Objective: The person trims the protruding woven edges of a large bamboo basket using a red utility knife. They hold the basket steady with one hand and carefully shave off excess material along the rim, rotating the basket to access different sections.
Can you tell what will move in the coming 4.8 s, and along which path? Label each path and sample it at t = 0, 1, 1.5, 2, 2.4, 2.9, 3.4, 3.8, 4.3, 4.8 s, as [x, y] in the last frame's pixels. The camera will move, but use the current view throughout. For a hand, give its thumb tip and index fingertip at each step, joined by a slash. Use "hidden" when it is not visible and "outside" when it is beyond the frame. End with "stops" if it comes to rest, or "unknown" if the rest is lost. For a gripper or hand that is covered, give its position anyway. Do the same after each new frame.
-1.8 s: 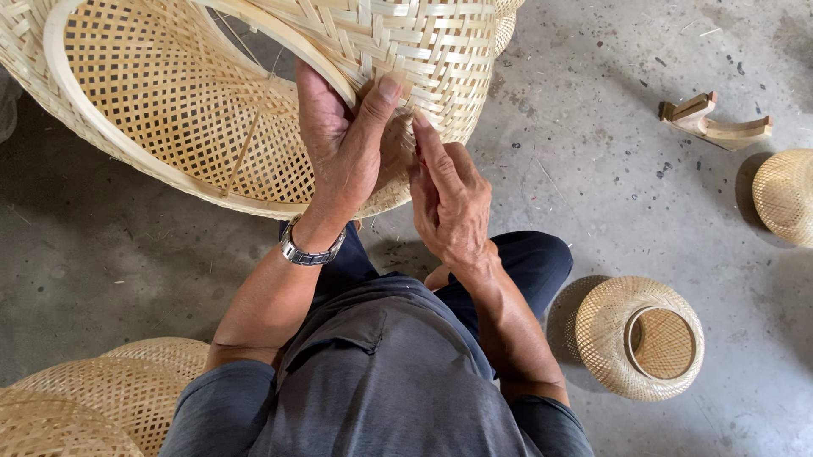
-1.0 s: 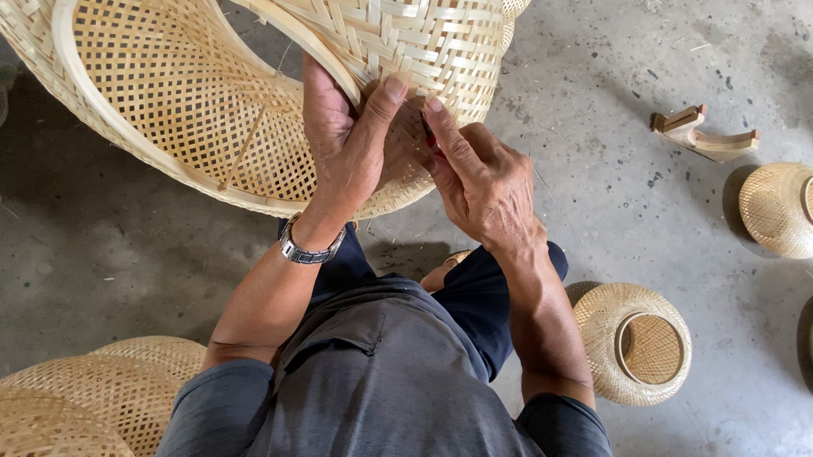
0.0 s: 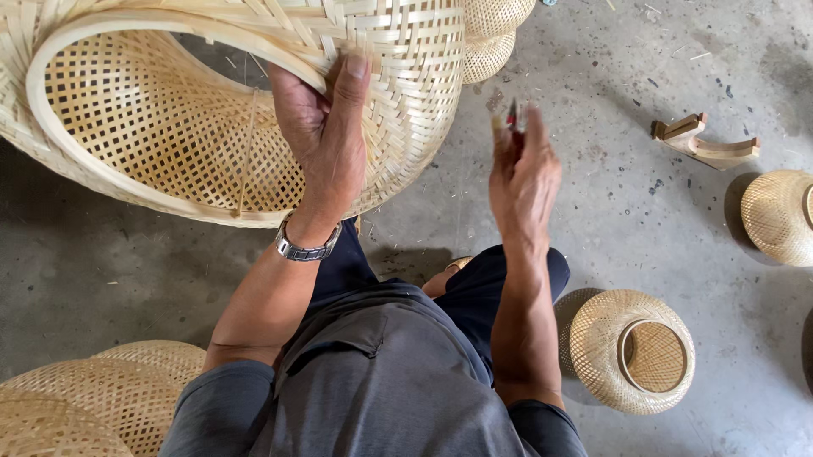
large woven bamboo basket: [229, 76] [244, 73] [240, 71] [230, 71] [236, 74] [238, 79] [243, 79] stops
red utility knife: [514, 127] [418, 132] [420, 130] [445, 149] [438, 142] [432, 137] [428, 141] [453, 175] [435, 146] [424, 145]
left hand: [354, 69]/[311, 20] [375, 91]/[361, 75] [390, 92]/[373, 79] [371, 94]/[351, 71] [381, 103]/[329, 73] [384, 105]/[336, 77] [387, 106]/[340, 68] [390, 115]/[344, 78] [389, 112]/[345, 71] [392, 112]/[351, 74]
right hand: [500, 122]/[523, 99] [414, 144]/[427, 88] [418, 144]/[435, 97] [427, 153]/[450, 107] [431, 155]/[442, 129] [425, 148]/[433, 127] [423, 150]/[433, 137] [428, 155]/[434, 120] [426, 158]/[454, 95] [433, 155]/[437, 104]

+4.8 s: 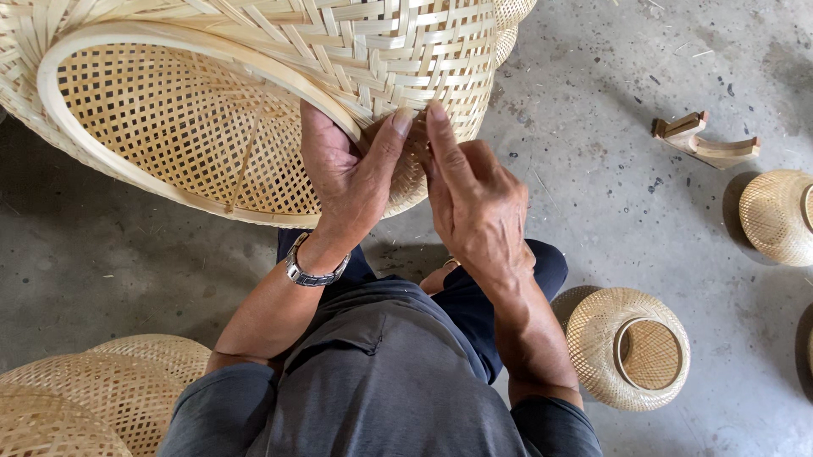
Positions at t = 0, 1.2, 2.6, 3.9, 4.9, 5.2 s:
red utility knife: [429, 150] [446, 160] [455, 167] [447, 151] [470, 169] [469, 173]
left hand: [397, 116]/[358, 77] [402, 118]/[361, 82] [397, 119]/[373, 96] [409, 120]/[377, 87] [407, 126]/[373, 92] [397, 132]/[374, 97]
right hand: [437, 160]/[444, 109] [453, 143]/[472, 81] [444, 141]/[445, 125] [449, 162]/[451, 146] [430, 155]/[447, 122] [431, 155]/[441, 128]

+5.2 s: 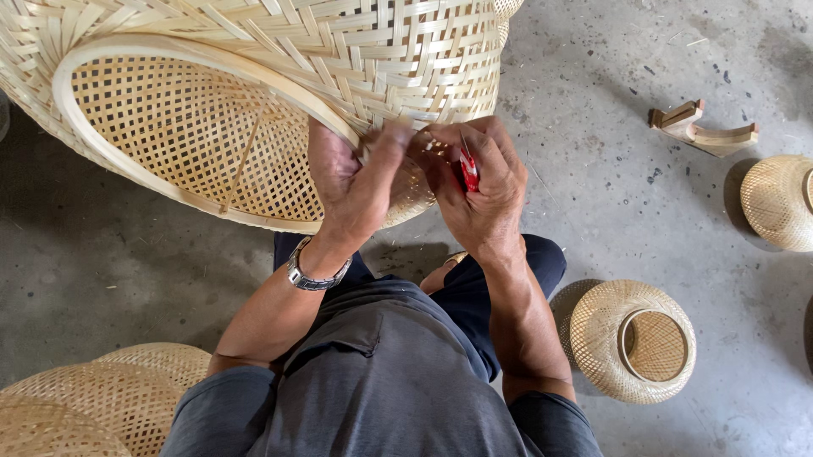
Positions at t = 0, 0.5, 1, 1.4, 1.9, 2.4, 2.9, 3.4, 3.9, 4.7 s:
large woven bamboo basket: [259, 84] [267, 83] [270, 78] [272, 79] [276, 83] [278, 94] [285, 94] [292, 93] [316, 92] [310, 88]
red utility knife: [469, 171] [470, 174] [471, 181] [476, 176] [468, 160] [452, 164] [449, 160] [474, 225] [555, 188] [505, 165]
left hand: [395, 133]/[371, 99] [390, 113]/[367, 88] [384, 105]/[378, 88] [387, 108]/[377, 96] [392, 119]/[385, 113] [407, 133]/[401, 116] [411, 127]/[393, 110] [371, 128]/[376, 107] [363, 138]/[392, 156] [395, 32]/outside
right hand: [430, 155]/[439, 128] [427, 159]/[444, 134] [440, 169]/[448, 138] [461, 162]/[468, 122] [455, 172]/[477, 135] [446, 178]/[461, 156] [446, 175]/[459, 152] [433, 207]/[464, 148] [487, 177]/[560, 108] [504, 169]/[521, 121]

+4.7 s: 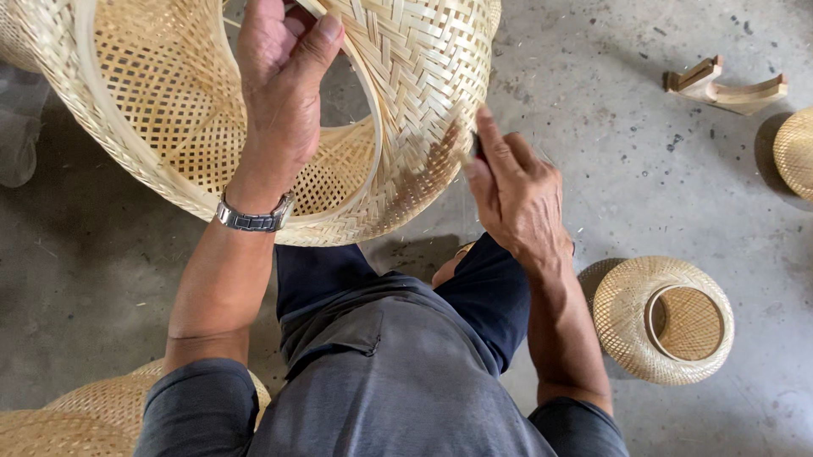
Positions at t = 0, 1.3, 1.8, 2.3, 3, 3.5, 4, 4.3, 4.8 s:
large woven bamboo basket: [260, 86] [261, 92] [256, 88] [254, 86] [241, 86] [234, 83] [231, 80] [246, 84] [279, 97]
red utility knife: [478, 152] [463, 149] [431, 228] [447, 180] [425, 171] [398, 210] [484, 161] [511, 140] [513, 154]
left hand: [342, 23]/outside [336, 39]/outside [326, 36]/outside [313, 21]/outside [319, 43]/[305, 3] [328, 58]/[303, 1] [289, 26]/outside [298, 56]/outside [350, 118]/[353, 84]
right hand: [477, 157]/[489, 106] [447, 153]/[432, 102] [381, 224]/[356, 204] [437, 184]/[471, 125] [424, 167]/[437, 122] [399, 190]/[396, 155] [472, 158]/[490, 125] [455, 150]/[524, 74] [450, 191]/[512, 84]

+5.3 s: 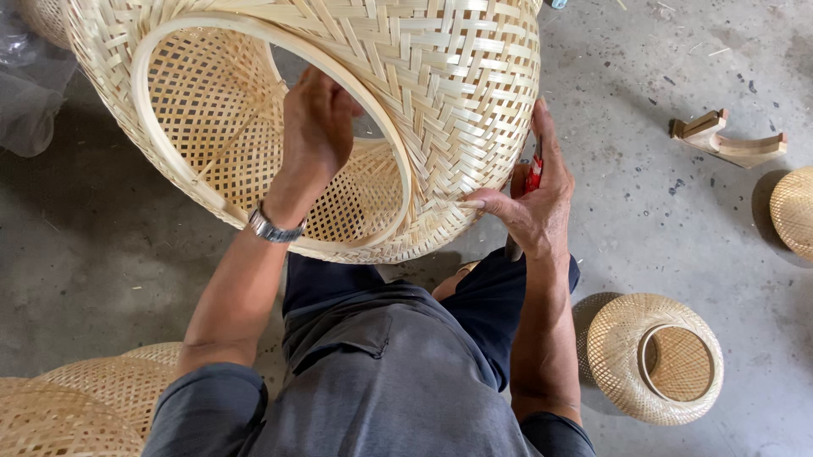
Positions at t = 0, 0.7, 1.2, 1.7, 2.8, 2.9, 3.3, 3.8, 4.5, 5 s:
large woven bamboo basket: [307, 102] [301, 99] [281, 91] [273, 93] [264, 85] [258, 91] [246, 101] [238, 102] [245, 93] [243, 94]
red utility knife: [533, 174] [526, 175] [491, 183] [507, 173] [448, 175] [437, 165] [437, 146] [424, 144] [432, 149] [447, 158]
left hand: [339, 89]/[354, 73] [273, 39]/[304, 11] [351, 31]/[343, 7] [390, 73]/[370, 32] [390, 89]/[368, 49] [395, 92]/[370, 59] [399, 98]/[365, 60] [396, 98]/[361, 64] [394, 92]/[362, 57] [385, 96]/[318, 48]
right hand: [472, 200]/[540, 103] [459, 201]/[528, 106] [435, 186]/[493, 119] [500, 169]/[510, 139] [435, 181]/[471, 124] [425, 176]/[470, 109] [422, 157]/[465, 95] [423, 161]/[438, 97] [440, 154]/[433, 95] [446, 170]/[450, 144]

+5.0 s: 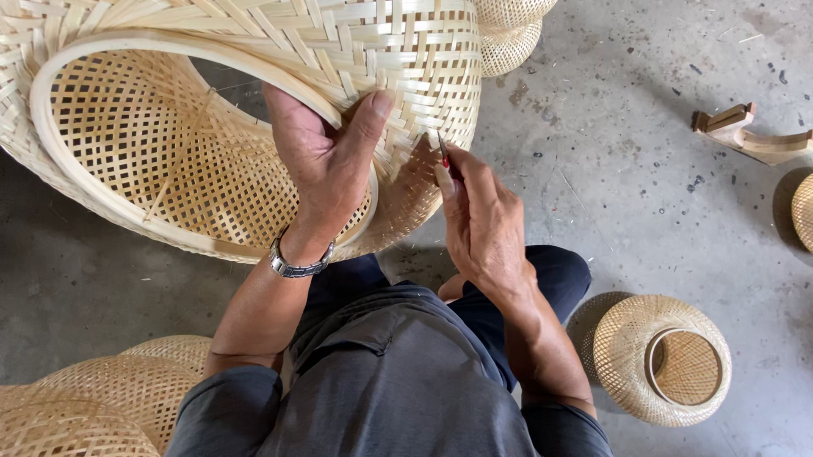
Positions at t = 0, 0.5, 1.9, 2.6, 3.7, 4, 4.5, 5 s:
large woven bamboo basket: [235, 99] [232, 102] [210, 107] [206, 110] [216, 109] stops
red utility knife: [445, 161] [444, 171] [413, 174] [433, 185] [433, 171] [410, 175] [407, 185] [458, 191]
left hand: [380, 100]/[311, 51] [371, 111]/[310, 71] [362, 154]/[246, 95] [365, 156]/[256, 99] [368, 164]/[265, 97] [375, 163]/[289, 102] [367, 158]/[278, 93] [369, 152]/[273, 91]
right hand: [444, 174]/[448, 147] [429, 183]/[458, 120] [412, 190]/[422, 165] [403, 171]/[393, 135] [409, 163]/[408, 141] [404, 170]/[407, 145] [403, 168]/[410, 145] [428, 165]/[429, 146]

